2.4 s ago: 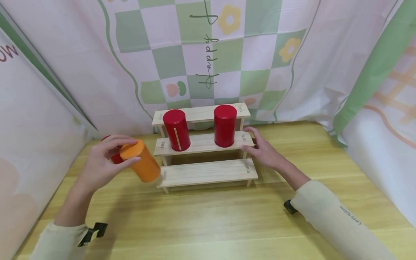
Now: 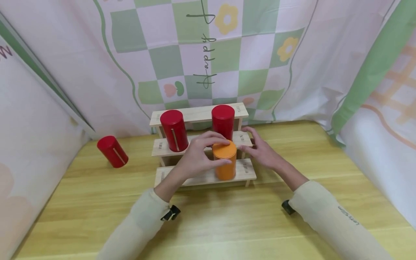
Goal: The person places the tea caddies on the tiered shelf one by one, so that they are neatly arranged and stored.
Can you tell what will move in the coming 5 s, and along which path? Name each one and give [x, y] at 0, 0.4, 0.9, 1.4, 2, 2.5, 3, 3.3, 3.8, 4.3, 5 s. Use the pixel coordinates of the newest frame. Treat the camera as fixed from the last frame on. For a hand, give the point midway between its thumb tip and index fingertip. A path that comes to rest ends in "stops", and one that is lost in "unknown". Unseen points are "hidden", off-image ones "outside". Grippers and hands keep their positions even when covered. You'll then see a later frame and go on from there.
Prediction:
left hand: [239, 153] [242, 154] [242, 153] [239, 153] [215, 153] [191, 153] [167, 149] [156, 147] [139, 145] [124, 144] [117, 142]

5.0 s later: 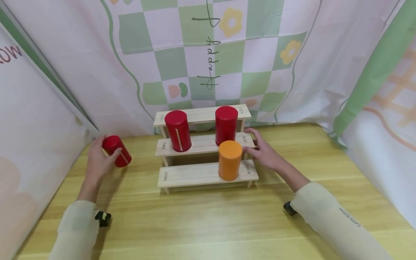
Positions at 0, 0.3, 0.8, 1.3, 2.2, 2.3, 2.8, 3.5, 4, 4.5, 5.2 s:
red tea caddy: [117, 151] [117, 151] [118, 152] [119, 151] [128, 149] [128, 149] [129, 145] [127, 143] [133, 143] [146, 147] [168, 158]
left hand: [121, 142] [122, 142] [122, 141] [125, 141] [133, 138] [134, 138] [134, 133] [131, 130] [134, 130] [148, 134] [173, 148]

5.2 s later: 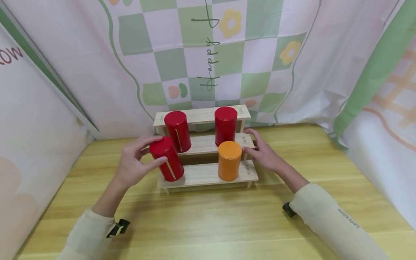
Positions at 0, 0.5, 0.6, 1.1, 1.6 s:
red tea caddy: [167, 159] [176, 165] [177, 165] stops
left hand: [172, 149] [181, 156] [183, 157] [185, 157] [187, 157]

